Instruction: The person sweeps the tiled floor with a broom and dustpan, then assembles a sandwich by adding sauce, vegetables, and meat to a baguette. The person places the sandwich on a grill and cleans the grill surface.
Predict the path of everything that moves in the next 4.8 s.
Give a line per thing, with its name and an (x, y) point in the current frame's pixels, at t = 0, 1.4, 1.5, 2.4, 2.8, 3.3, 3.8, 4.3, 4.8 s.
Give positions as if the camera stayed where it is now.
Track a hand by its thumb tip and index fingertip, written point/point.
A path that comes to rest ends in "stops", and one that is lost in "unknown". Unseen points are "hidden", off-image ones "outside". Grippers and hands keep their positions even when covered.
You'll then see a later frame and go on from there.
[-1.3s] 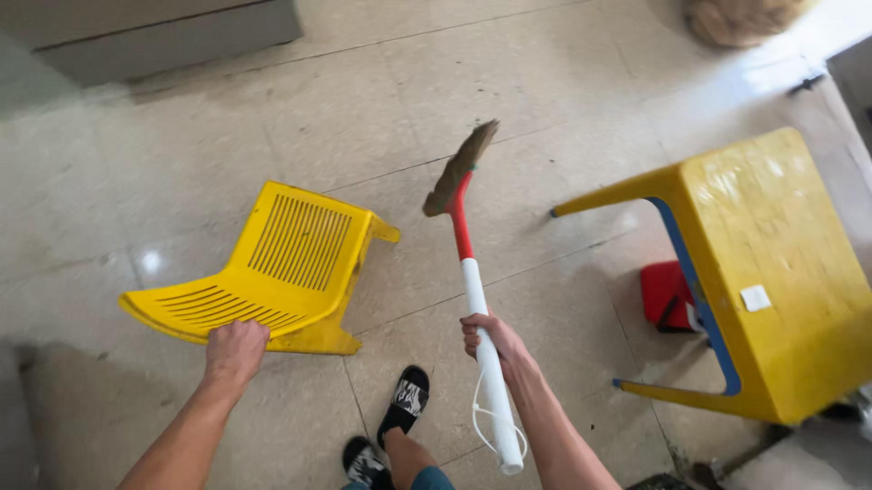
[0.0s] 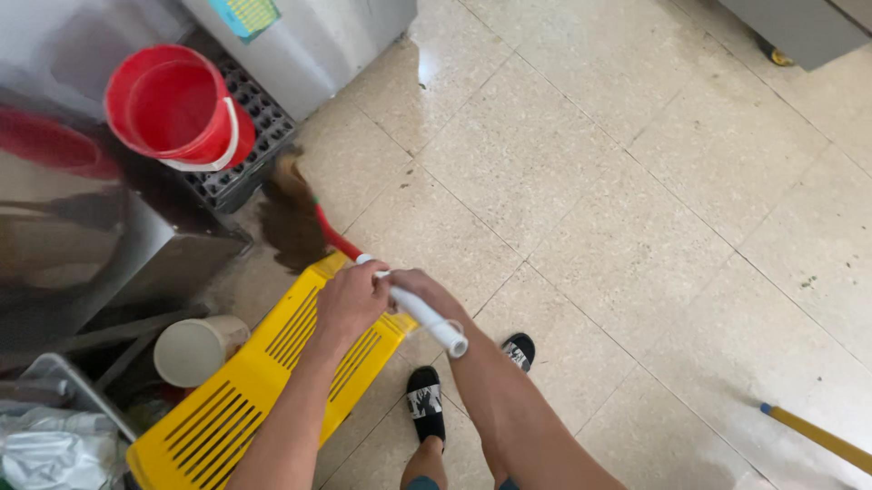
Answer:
broom with red and white handle: (360, 259) (412, 258) (447, 233) (463, 187) (324, 172) (534, 177) (549, 222) (457, 160) (618, 210)
yellow plastic chair with slats: (270, 381) outside stops
left hand: (383, 286)/(381, 276) (501, 239)/(494, 242) (496, 233)/(493, 233) (448, 185)/(441, 175) (358, 179)/(364, 171) (418, 142)/(427, 145) (491, 153)/(500, 155) (534, 153)/(540, 162) (540, 120)/(540, 136)
right hand: (384, 285)/(379, 292) (485, 267)/(487, 262) (463, 254)/(462, 276) (483, 241)/(484, 220) (345, 197)/(345, 200) (555, 211)/(550, 217) (546, 281)/(559, 267) (481, 193)/(476, 197) (605, 230)/(598, 234)

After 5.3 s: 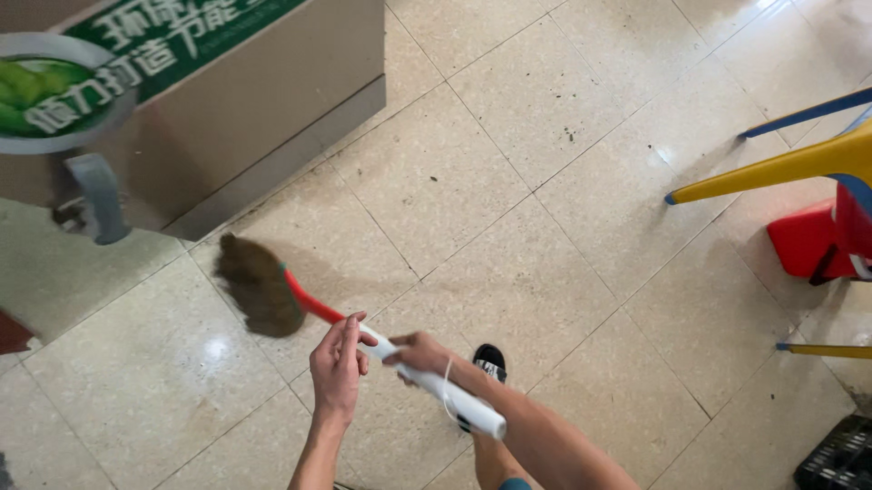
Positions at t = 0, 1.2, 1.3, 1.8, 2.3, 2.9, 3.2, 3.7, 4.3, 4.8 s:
broom with red and white handle: (347, 325) (457, 317) (503, 288) (552, 309) outside (544, 205) (586, 314) (541, 349) (633, 316) (586, 271)
left hand: (351, 322)/(368, 316) (421, 296)/(428, 294) (421, 299)/(429, 296) (480, 301)/(485, 314) (547, 323)/(540, 322) (472, 199)/(477, 208) (518, 235)/(521, 243) (585, 248)/(580, 260) (603, 224)/(600, 235) (595, 192)/(593, 205)
right hand: (385, 360)/(380, 344) (486, 362)/(484, 342) (525, 332)/(525, 317) (543, 374)/(556, 361) outside (514, 204)/(513, 208) (543, 351)/(545, 352) (502, 343)/(501, 348) (591, 353)/(603, 348) (549, 287)/(554, 293)

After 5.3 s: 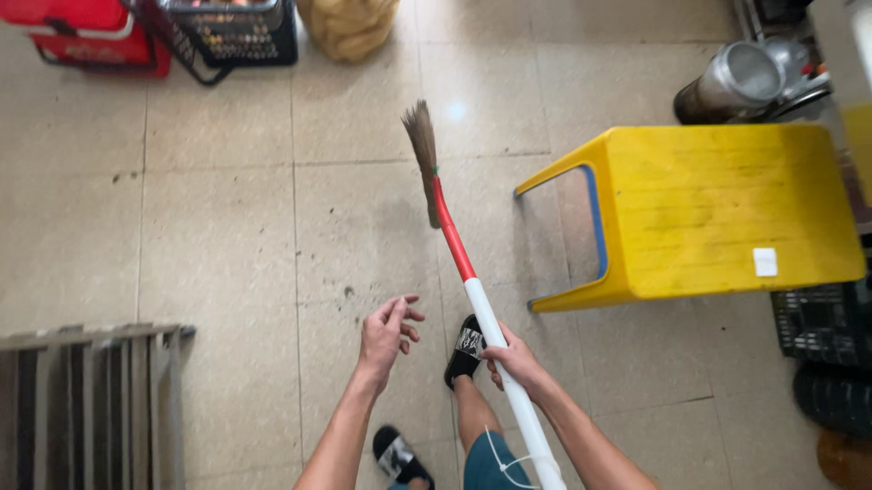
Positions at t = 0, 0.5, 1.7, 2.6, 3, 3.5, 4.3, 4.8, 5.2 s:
broom with red and white handle: (471, 280) (595, 92) (673, 21) (531, 59) (634, 19) outside outside outside outside
left hand: (400, 302)/(413, 300) (533, 111)/(532, 116) outside outside outside outside outside outside outside
right hand: (482, 356)/(485, 318) (564, 162)/(565, 160) (628, 66)/(636, 70) (533, 108)/(526, 116) (625, 78)/(621, 90) (643, 23)/(639, 37) outside (574, 23)/(575, 6) (599, 32)/(584, 41)

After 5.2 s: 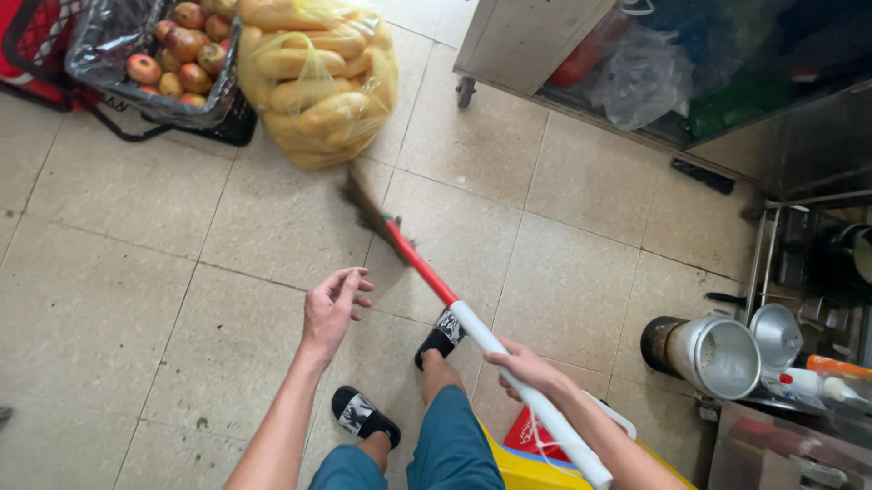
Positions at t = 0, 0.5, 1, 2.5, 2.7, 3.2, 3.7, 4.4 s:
broom with red and white handle: (455, 304) (419, 329) (297, 342) (697, 466) (665, 485) (670, 466) outside hidden
left hand: (355, 275)/(366, 273) (253, 333)/(273, 329) (262, 305)/(283, 301) outside (742, 473)/(741, 453) (792, 434)/(771, 414) outside/(857, 384) outside
right hand: (488, 356)/(484, 340) (407, 372)/(414, 368) (328, 379)/(332, 382) (674, 489)/(672, 486) outside outside (745, 437)/(725, 422) outside

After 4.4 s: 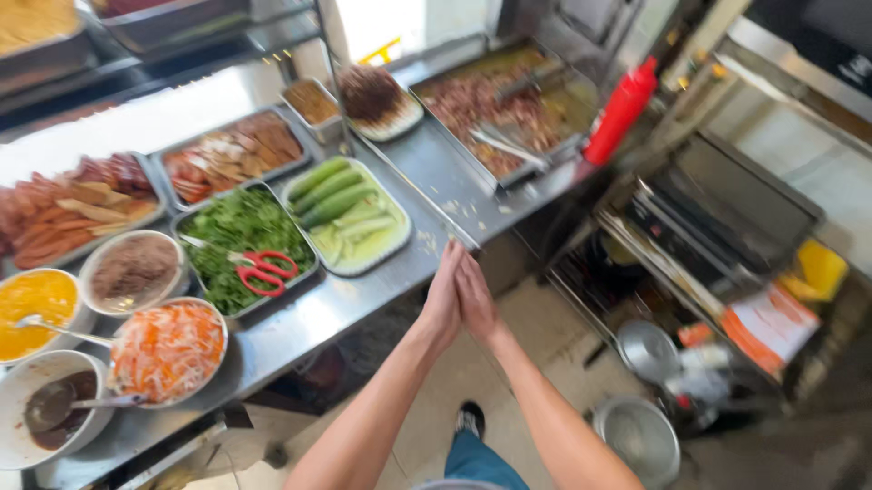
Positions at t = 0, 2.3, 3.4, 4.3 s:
split baguette: hidden hidden (375, 238) (249, 296)
left hand: (451, 249)/(457, 236) outside/(25, 103) (391, 262)/(344, 232) (250, 334)/(255, 302)
right hand: (464, 267)/(456, 243) (25, 18)/outside (386, 256)/(369, 188) (261, 276)/(240, 234)

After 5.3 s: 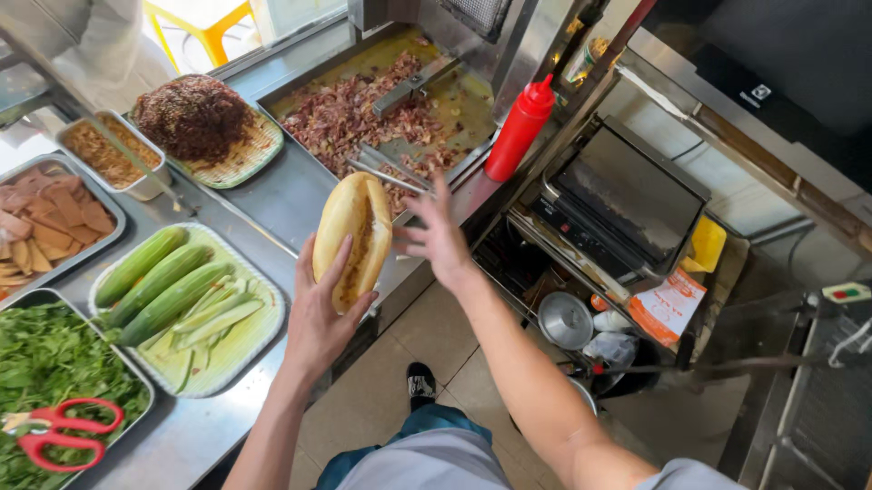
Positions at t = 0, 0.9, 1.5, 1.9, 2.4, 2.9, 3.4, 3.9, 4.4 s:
split baguette: (353, 240) (299, 256) (286, 264) (305, 251) (400, 176) (501, 140) (603, 186) (525, 175) (231, 280)
red squeeze bottle: (519, 129) (482, 169) (409, 176) (436, 171) (496, 159) (522, 113) stops
left hand: (375, 300)/(346, 240) (351, 298)/(274, 249) (348, 309)/(258, 266) (358, 304)/(279, 250) (428, 236)/(378, 163) (505, 201)/(493, 132) (603, 235)/(598, 174) (539, 235)/(514, 167) (301, 335)/(206, 281)
right hand: (440, 199)/(441, 185) (432, 210)/(439, 163) (357, 218)/(386, 170) (411, 185)/(435, 152) (528, 154)/(492, 159) (546, 148)/(511, 140) (596, 226)/(588, 221) (562, 215)/(552, 213) (377, 225)/(378, 210)

